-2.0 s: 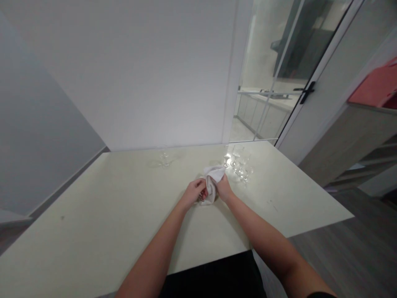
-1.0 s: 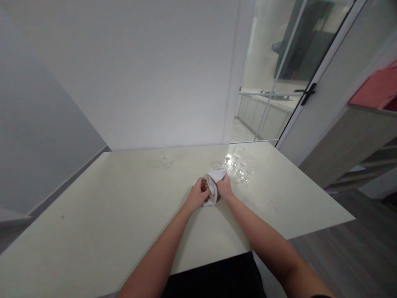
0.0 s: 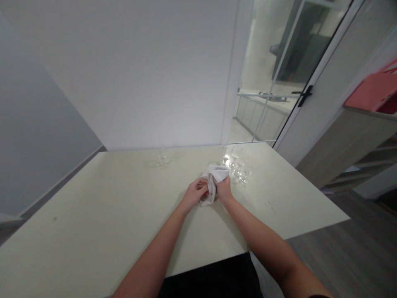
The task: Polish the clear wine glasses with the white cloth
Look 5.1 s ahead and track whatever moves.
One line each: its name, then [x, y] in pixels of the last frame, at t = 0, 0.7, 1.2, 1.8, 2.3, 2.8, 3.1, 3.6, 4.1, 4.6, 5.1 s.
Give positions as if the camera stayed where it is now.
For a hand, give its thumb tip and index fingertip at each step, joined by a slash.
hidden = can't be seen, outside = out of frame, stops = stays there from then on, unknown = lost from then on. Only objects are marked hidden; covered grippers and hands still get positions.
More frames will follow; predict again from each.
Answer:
clear wine glass: [207, 188] [206, 190] [205, 181] [198, 181] [197, 181] [197, 181] [198, 180] [198, 181] [199, 181] [199, 182] [199, 178]
left hand: [210, 187]/[208, 187] [207, 183]/[207, 187] [206, 185]/[203, 182] [200, 185]/[198, 176] [199, 188]/[199, 176] [199, 187]/[198, 175] [200, 186]/[199, 176] [199, 187]/[199, 176] [201, 186]/[200, 177] [202, 187]/[201, 178] [201, 183]/[198, 174]
right hand: [213, 175]/[214, 173] [219, 171]/[215, 173] [213, 174]/[212, 174] [207, 181]/[205, 180] [203, 184]/[200, 177] [203, 184]/[200, 177] [206, 183]/[203, 176] [205, 183]/[202, 180] [206, 180]/[204, 176] [207, 180]/[205, 178] [207, 181]/[212, 171]

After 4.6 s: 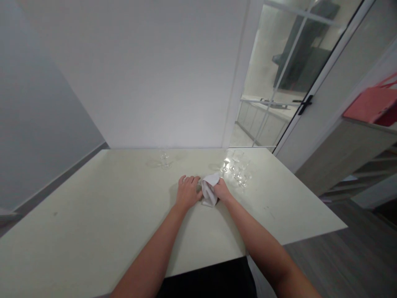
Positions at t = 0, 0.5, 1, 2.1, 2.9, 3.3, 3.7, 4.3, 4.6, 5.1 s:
white cloth: [210, 188] [210, 185] [208, 190] [202, 203] [204, 190] [203, 197] [204, 196] [206, 195] stops
clear wine glass: [199, 184] [200, 180] [208, 178] [194, 181] [187, 180] [191, 183] [192, 182] stops
left hand: [203, 189]/[202, 180] [201, 185]/[199, 176] [203, 180]/[206, 177] [196, 176]/[195, 174] [174, 172]/[183, 175] [182, 173]/[193, 176] [181, 173]/[193, 176] [183, 172]/[189, 175] [181, 173]/[190, 174] [179, 174]/[190, 175]
right hand: [207, 182]/[205, 180] [207, 183]/[213, 173] [202, 184]/[202, 177] [197, 194]/[194, 190] [201, 190]/[201, 183] [200, 195]/[198, 190] [205, 184]/[202, 184] [203, 190]/[203, 187] [204, 186]/[203, 187] [204, 187]/[204, 184]

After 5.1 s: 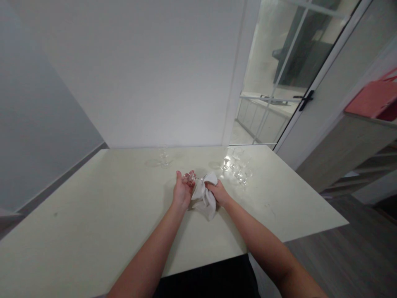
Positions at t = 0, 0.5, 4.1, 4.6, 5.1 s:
white cloth: [207, 195] [207, 195] [205, 206] [212, 185] [217, 183]
clear wine glass: [191, 178] [194, 180] [228, 166] stops
left hand: [179, 172]/[190, 173] [182, 172]/[192, 174] [214, 164]/[209, 157] [170, 158]/[150, 155] [173, 157]/[162, 155]
right hand: [205, 185]/[204, 182] [208, 180]/[205, 182] [200, 190]/[196, 190] [221, 171]/[209, 177] [219, 170]/[209, 171]

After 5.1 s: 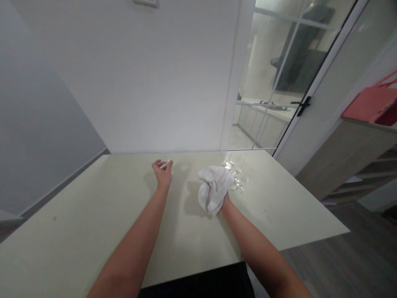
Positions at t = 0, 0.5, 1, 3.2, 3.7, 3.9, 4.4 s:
white cloth: [214, 188] [208, 191] [209, 191] [211, 191] [212, 192] [211, 193] [209, 195]
clear wine glass: [164, 166] [204, 186] [205, 190] [204, 191] [203, 191] [201, 188] [199, 190]
left hand: [172, 162]/[161, 160] [204, 190]/[205, 180] [201, 192]/[203, 188] [200, 186]/[198, 187] [200, 184]/[197, 191] [195, 181]/[194, 185] [190, 181]/[193, 186]
right hand: [216, 175]/[206, 176] [208, 183]/[207, 180] [213, 178]/[215, 176] [217, 177]/[216, 176] [214, 179]/[215, 178] [209, 183]/[213, 179] [205, 187]/[208, 182]

